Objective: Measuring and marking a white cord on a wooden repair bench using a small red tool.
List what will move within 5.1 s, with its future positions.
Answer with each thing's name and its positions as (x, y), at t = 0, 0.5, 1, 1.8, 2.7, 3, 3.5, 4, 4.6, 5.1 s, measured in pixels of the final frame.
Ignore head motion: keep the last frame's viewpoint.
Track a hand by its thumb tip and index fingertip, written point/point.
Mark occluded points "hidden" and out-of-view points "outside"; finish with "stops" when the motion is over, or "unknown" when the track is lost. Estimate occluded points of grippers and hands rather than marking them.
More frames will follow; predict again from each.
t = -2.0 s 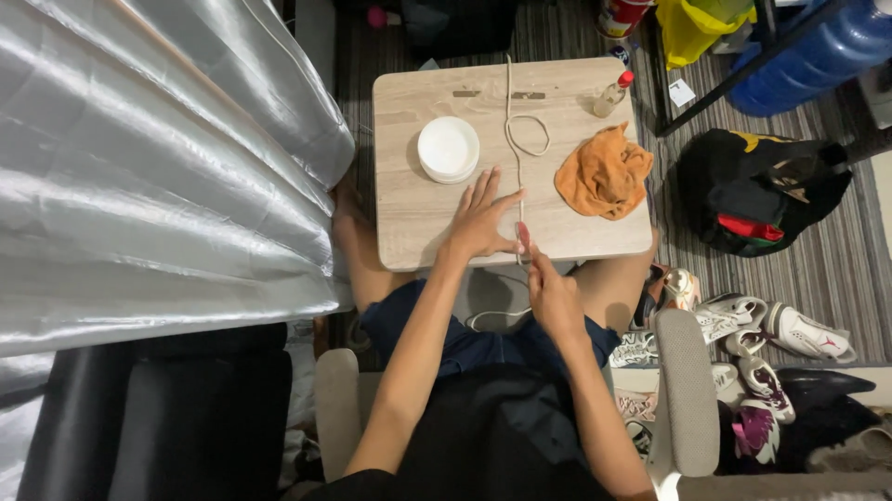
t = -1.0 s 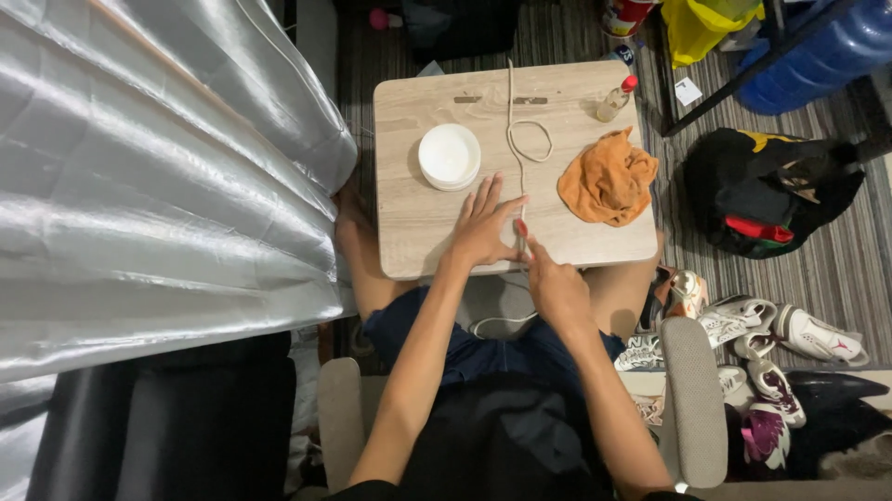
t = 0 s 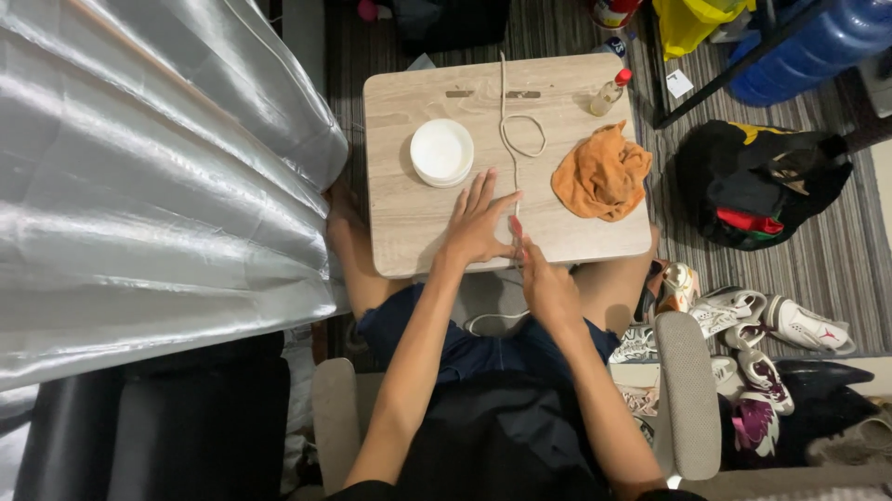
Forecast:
small red toothbrush: (520, 238) (522, 248) (524, 239) (522, 248) (523, 232) (523, 241) (523, 239) (539, 227) (541, 228) (539, 241)
right hand: (526, 263)/(524, 243) (526, 271)/(524, 253) (527, 263)/(528, 245) (528, 278)/(528, 254) (528, 257)/(527, 236) (531, 271)/(529, 251) (533, 264)/(528, 243) (558, 247)/(541, 227) (560, 244)/(548, 223) (556, 251)/(548, 244)

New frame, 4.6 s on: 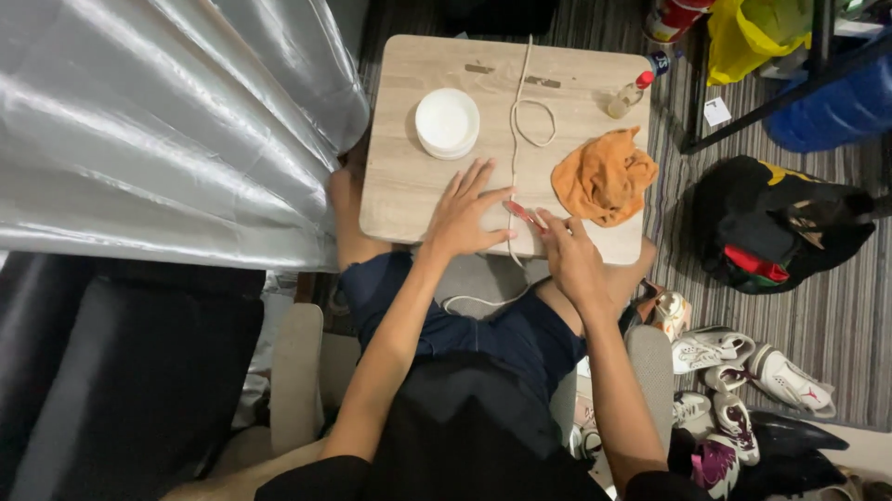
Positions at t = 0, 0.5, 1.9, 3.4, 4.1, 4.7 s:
right hand: (545, 236)/(538, 213) (541, 245)/(535, 236) (551, 240)/(545, 234) stops

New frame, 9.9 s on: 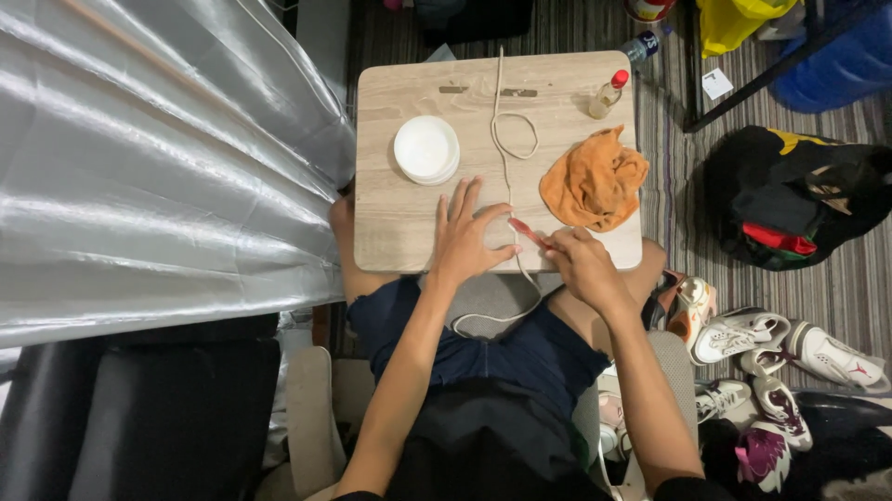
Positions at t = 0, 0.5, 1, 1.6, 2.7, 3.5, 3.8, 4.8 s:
small red toothbrush: (534, 237) (537, 237) (539, 238) (538, 223) (448, 157) (593, 213) (556, 239) (561, 240)
right hand: (545, 254)/(545, 247) (554, 254)/(551, 246) (558, 255)/(555, 250) (549, 241)/(543, 223) (465, 170)/(458, 165) (598, 217)/(597, 210) (566, 246)/(575, 247) (573, 247)/(583, 248)

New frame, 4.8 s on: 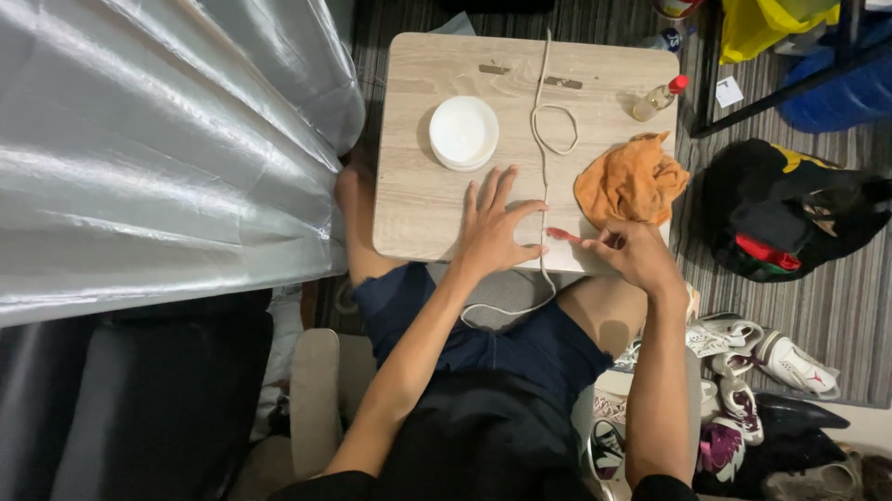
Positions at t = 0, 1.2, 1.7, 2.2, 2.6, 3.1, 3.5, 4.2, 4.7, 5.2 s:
small red toothbrush: (574, 239) (557, 242) (557, 251) (552, 246) (552, 235) (551, 247) (551, 245) (551, 236) (553, 243) (547, 245)
right hand: (586, 248)/(596, 250) (572, 256)/(565, 247) (567, 266)/(566, 261) (563, 268)/(561, 255) (567, 252)/(564, 243) (566, 267)/(561, 257) (566, 262)/(562, 253) (560, 251)/(559, 245) (560, 268)/(560, 241) (552, 271)/(548, 246)

